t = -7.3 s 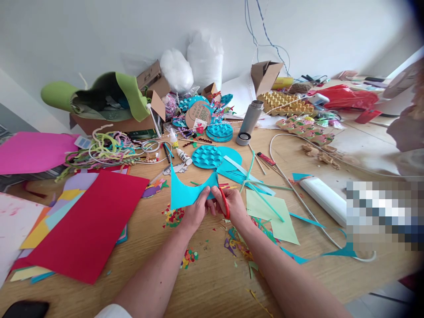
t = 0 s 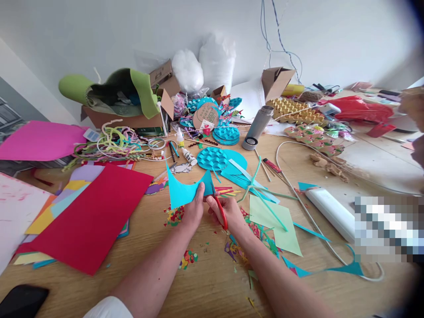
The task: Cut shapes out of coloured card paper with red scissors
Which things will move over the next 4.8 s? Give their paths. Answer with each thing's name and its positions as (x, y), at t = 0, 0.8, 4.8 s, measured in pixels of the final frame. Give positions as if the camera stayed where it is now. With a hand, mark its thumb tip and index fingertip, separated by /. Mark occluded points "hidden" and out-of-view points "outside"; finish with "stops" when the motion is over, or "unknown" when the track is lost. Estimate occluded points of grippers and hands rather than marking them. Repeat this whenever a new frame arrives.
red scissors: (220, 208) (221, 205) (225, 200)
right hand: (204, 199)/(209, 215) (207, 195)/(208, 210) (212, 191)/(214, 206)

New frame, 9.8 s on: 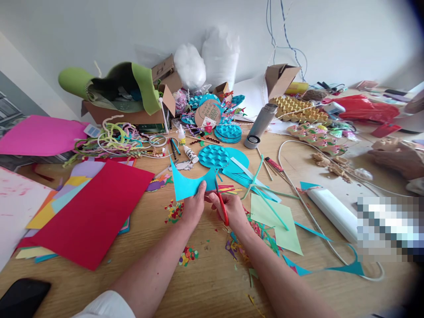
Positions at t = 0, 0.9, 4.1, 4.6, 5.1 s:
turquoise card with curved cut-outs: (189, 186) (194, 188) (199, 192) (185, 187) (182, 186)
left hand: (204, 181)/(206, 180) (207, 184)/(211, 192) (212, 189)/(213, 190) (203, 181)/(204, 180) (198, 178)/(203, 179)
right hand: (207, 195)/(212, 210) (209, 193)/(212, 208) (215, 188)/(222, 208) (209, 192)/(214, 209) (206, 198)/(215, 214)

